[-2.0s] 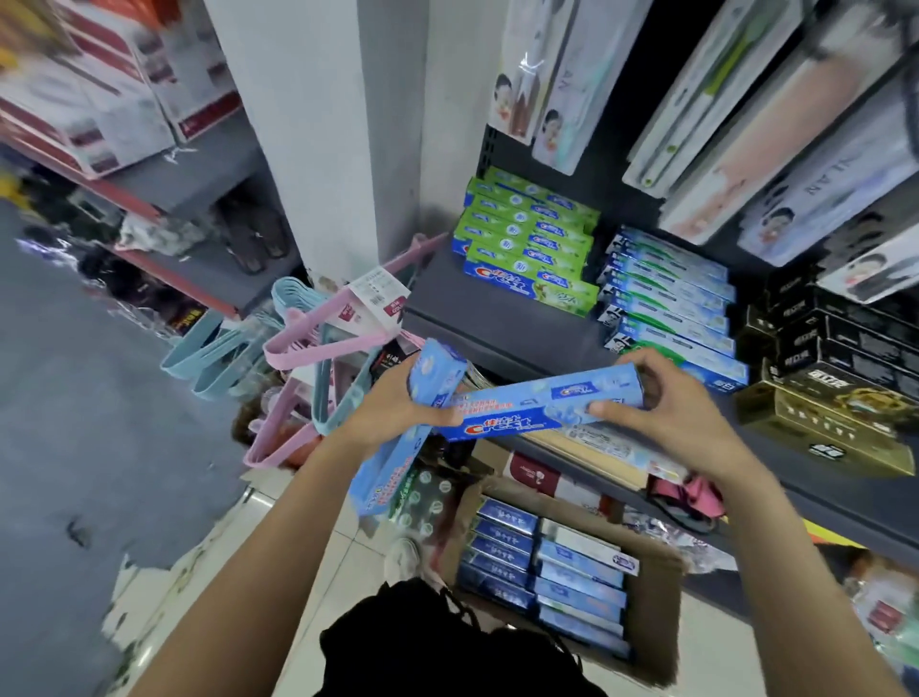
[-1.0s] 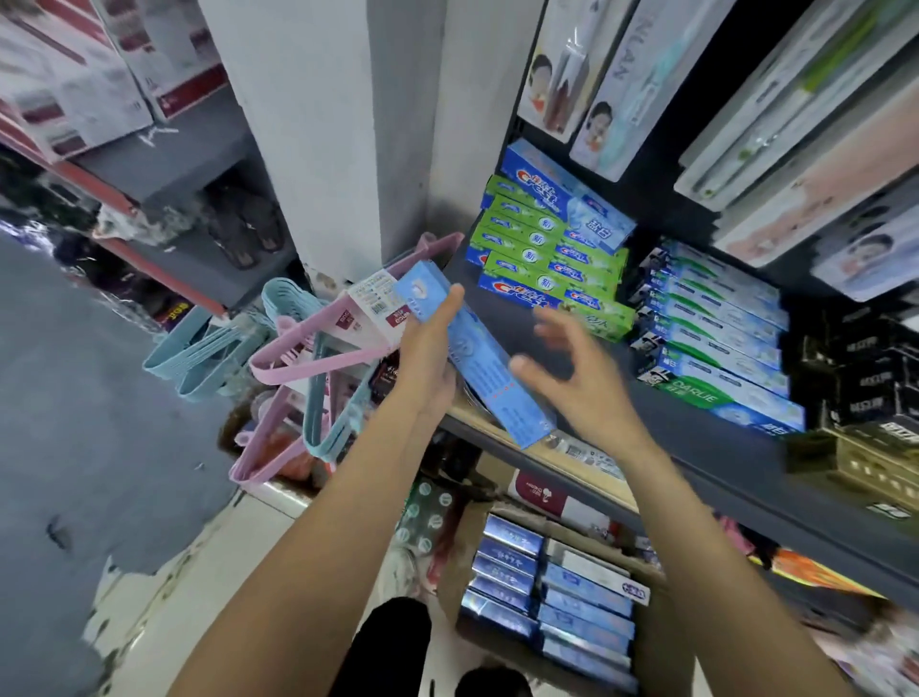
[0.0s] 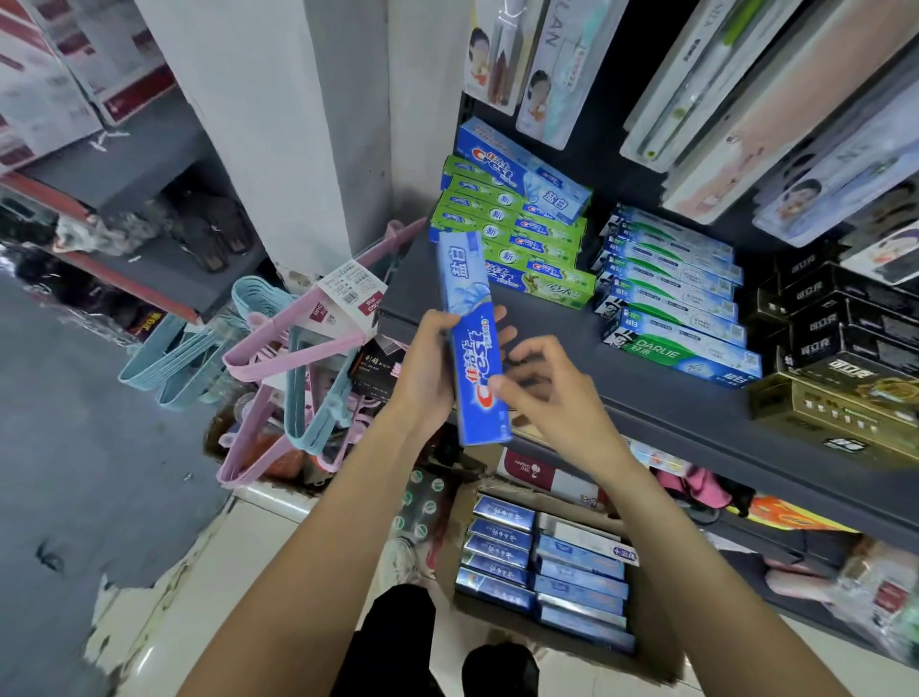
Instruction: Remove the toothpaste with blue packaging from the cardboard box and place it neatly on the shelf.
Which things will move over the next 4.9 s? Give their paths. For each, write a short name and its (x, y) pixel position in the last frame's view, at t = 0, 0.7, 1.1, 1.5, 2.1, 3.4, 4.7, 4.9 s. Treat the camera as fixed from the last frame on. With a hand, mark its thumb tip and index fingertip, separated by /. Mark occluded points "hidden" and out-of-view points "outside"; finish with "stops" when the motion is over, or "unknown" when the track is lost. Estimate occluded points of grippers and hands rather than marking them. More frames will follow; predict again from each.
blue Crest toothpaste box: (472, 338) (532, 242) (530, 184) stops
blue Crest toothpaste box: (587, 628) (587, 628) (587, 628) (587, 628) (587, 628) (701, 604) (541, 447) (562, 298)
blue Crest toothpaste box: (582, 609) (582, 609) (582, 609) (582, 609) (582, 609) (601, 611) (425, 493) (323, 423)
left hand: (462, 320)/(492, 310) (479, 250)/(488, 224) (475, 296)/(479, 244) (512, 476)/(511, 458) (546, 593)/(535, 563) (607, 621)/(598, 591) (483, 423)/(477, 419) (357, 343)/(345, 346)
right hand: (490, 376)/(511, 363) (569, 254)/(581, 239) (581, 206)/(589, 193) (591, 531)/(577, 519) (597, 584)/(587, 556) (728, 597)/(746, 583) (588, 372)/(590, 363) (632, 302)/(641, 299)

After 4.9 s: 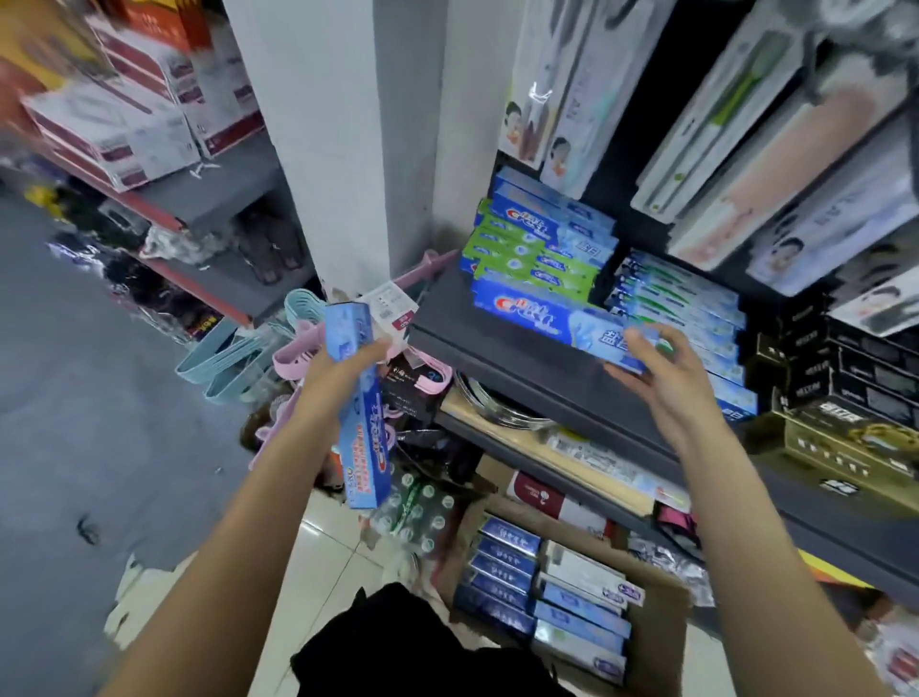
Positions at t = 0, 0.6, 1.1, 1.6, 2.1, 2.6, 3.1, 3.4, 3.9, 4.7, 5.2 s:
blue Crest toothpaste box: (567, 322) (548, 238) (543, 225) stops
blue Crest toothpaste box: (358, 405) (455, 328) (486, 350) (537, 251) (536, 242) stops
blue Crest toothpaste box: (586, 609) (586, 609) (586, 609) (586, 609) (586, 609) (586, 609) (586, 609) (606, 614) (657, 630) outside (584, 296)
blue Crest toothpaste box: (579, 628) (579, 628) (579, 628) (579, 628) (579, 628) (579, 628) (589, 622) (596, 617) (609, 609) (565, 676) (400, 397)
left hand: (391, 344)/(381, 347) (443, 276)/(413, 295) (545, 305)/(545, 343) (505, 273)/(524, 235) (539, 307)/(540, 285) (542, 601)/(542, 589) (543, 643)/(530, 622) (543, 634)/(534, 612) (642, 635)/(626, 602) outside/(616, 669) (408, 402)/(410, 389)
right hand: (626, 329)/(636, 328) (585, 252)/(621, 236) (545, 336)/(540, 289) (573, 277)/(591, 258) (598, 383)/(593, 374) (637, 636)/(621, 609) (549, 617)/(533, 599) (577, 616)/(556, 594) (664, 599)/(683, 571) (716, 661)/(737, 623) (608, 337)/(618, 339)

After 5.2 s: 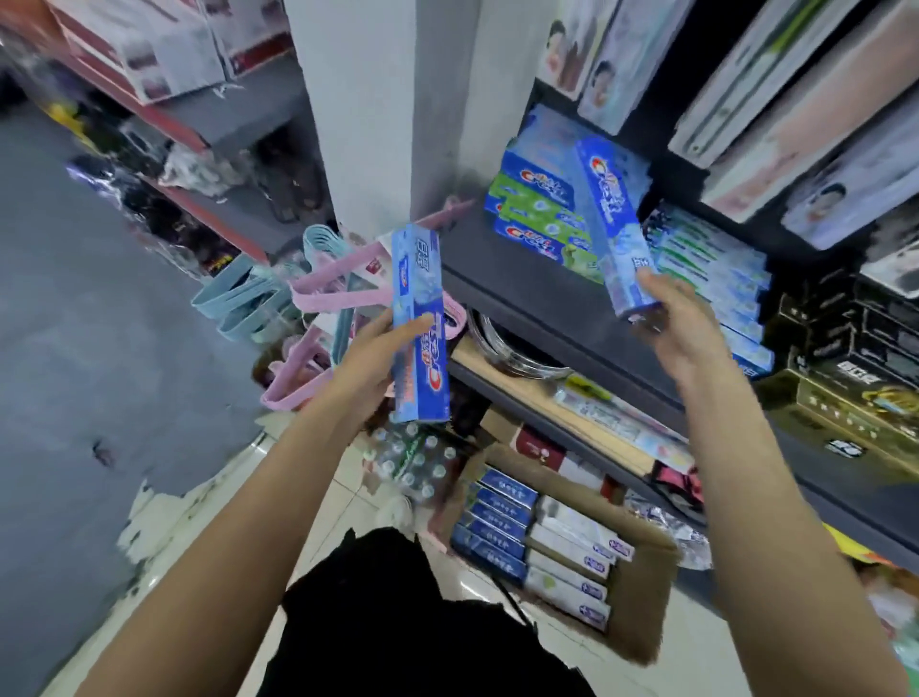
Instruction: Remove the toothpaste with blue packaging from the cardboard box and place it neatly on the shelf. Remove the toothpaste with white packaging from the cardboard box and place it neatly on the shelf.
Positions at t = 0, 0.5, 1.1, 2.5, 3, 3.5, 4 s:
blue Crest toothpaste box: (615, 227) (554, 201) (549, 176) hidden hidden hidden hidden
blue Crest toothpaste box: (419, 323) (412, 273) (531, 244) hidden hidden hidden hidden
left hand: (429, 323)/(431, 313) (412, 261)/(411, 263) (534, 241)/(531, 208) (539, 569)/(540, 550) (541, 528)/(536, 497) (548, 508)/(557, 488) (556, 533)/(553, 503)
right hand: (635, 273)/(644, 276) (591, 223)/(604, 212) (549, 265)/(566, 237) (671, 623)/(656, 607) (591, 542)/(593, 513) (584, 566)/(571, 543) (583, 573)/(573, 551)

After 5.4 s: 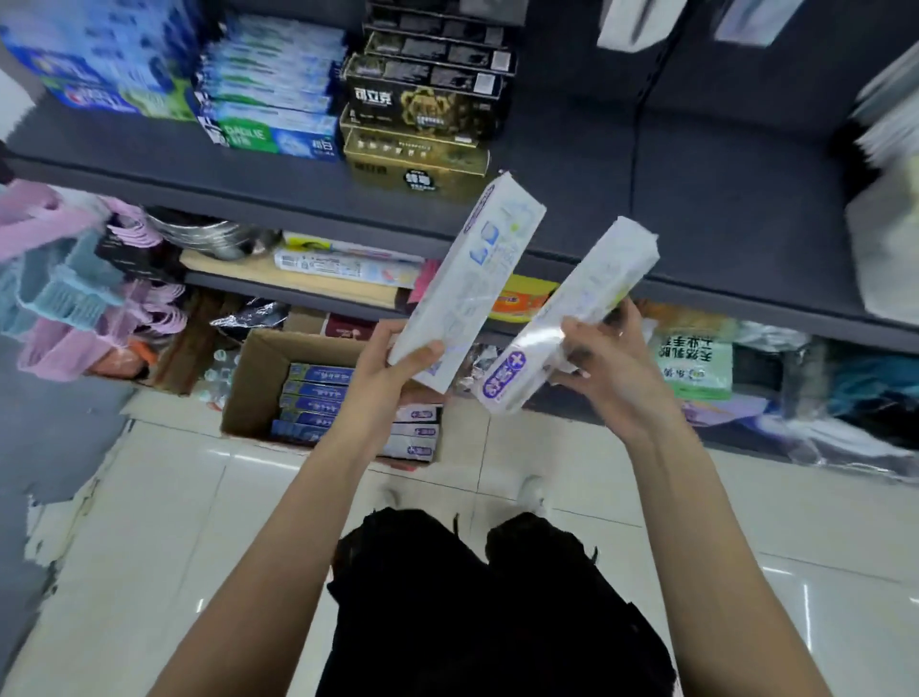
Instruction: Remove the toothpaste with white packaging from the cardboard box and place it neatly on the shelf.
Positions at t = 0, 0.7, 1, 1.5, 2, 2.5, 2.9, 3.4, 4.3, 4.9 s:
white toothpaste box with purple logo: (566, 316) (700, 200) (683, 219) (619, 147) (602, 76) stops
white toothpaste box with purple logo: (468, 282) (557, 245) (544, 234) (511, 223) (571, 180) (659, 199) (599, 119) (607, 102) hidden hidden
white toothpaste box with purple logo: hidden hidden hidden hidden hidden hidden hidden hidden (380, 395) (401, 393)
left hand: (446, 345)/(422, 334) (545, 295)/(522, 295) (536, 280)/(515, 281) (509, 263)/(485, 269) (571, 233)/(538, 219) (662, 269)/(639, 230) (551, 256)/(534, 214) (541, 265)/(534, 219) (306, 435)/(275, 429) (311, 441)/(295, 439)
right hand: (564, 318)/(592, 292) (736, 185)/(791, 189) (731, 212)/(761, 212) (677, 162)/(691, 140) (621, 184)/(624, 171) (655, 200)/(663, 178) (627, 126)/(603, 90) (592, 150)/(588, 138) (381, 404)/(374, 394) (402, 415)/(370, 393)

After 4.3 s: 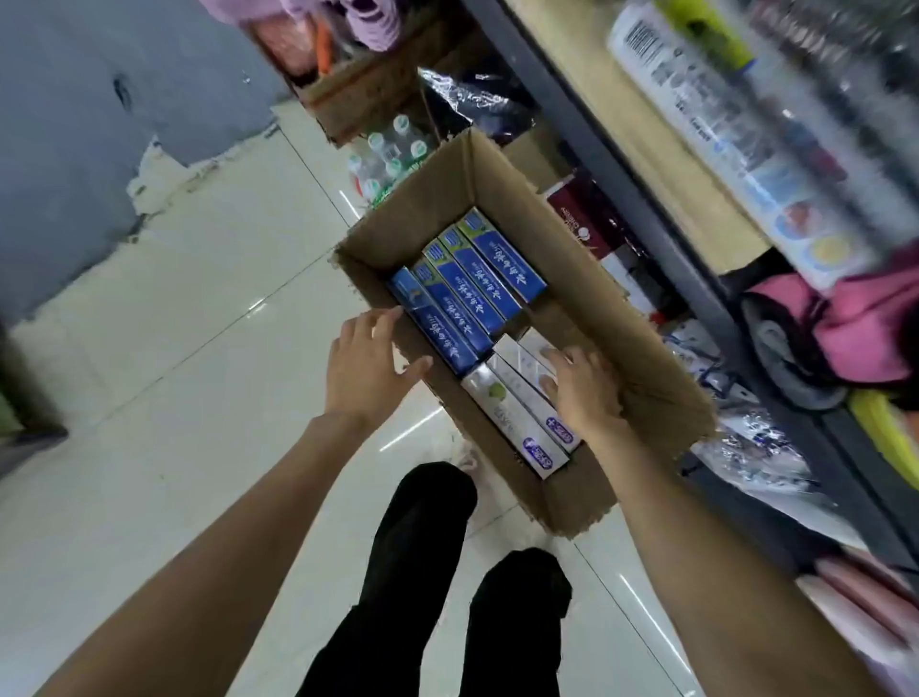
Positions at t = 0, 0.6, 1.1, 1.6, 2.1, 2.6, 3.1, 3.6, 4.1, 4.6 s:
white toothpaste box with purple logo: (553, 359) (571, 365) (585, 402) hidden hidden hidden hidden hidden hidden hidden
white toothpaste box with purple logo: (534, 372) (540, 366) (493, 348) hidden hidden hidden hidden hidden hidden hidden
left hand: (427, 353)/(396, 307) (427, 359)/(410, 333) (574, 418)/(483, 271) unknown
right hand: (545, 375)/(545, 349) (546, 389)/(533, 330) (562, 403)/(724, 238) unknown

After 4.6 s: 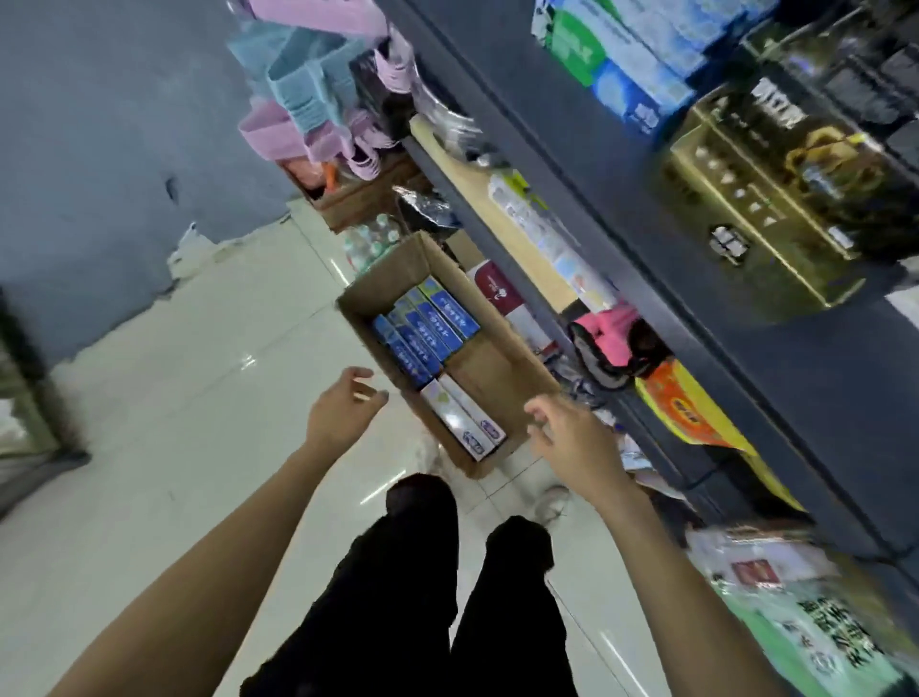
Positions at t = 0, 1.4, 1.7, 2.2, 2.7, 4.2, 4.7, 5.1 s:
white toothpaste box with purple logo: (471, 410) (475, 390) (474, 391) (486, 364) (503, 415) outside outside outside
white toothpaste box with purple logo: (455, 421) (463, 404) (461, 400) (442, 345) (432, 398) (751, 379) (895, 462) outside
left hand: (388, 389)/(373, 375) (395, 371)/(366, 350) (394, 369)/(365, 349) (454, 378)/(446, 321) (455, 423)/(479, 372) (774, 362)/(731, 349) outside/(883, 429) (918, 494)/outside
right hand: (533, 428)/(528, 411) (449, 399)/(458, 350) (454, 396)/(464, 349) (460, 341)/(516, 297) (545, 336)/(577, 310) outside outside outside

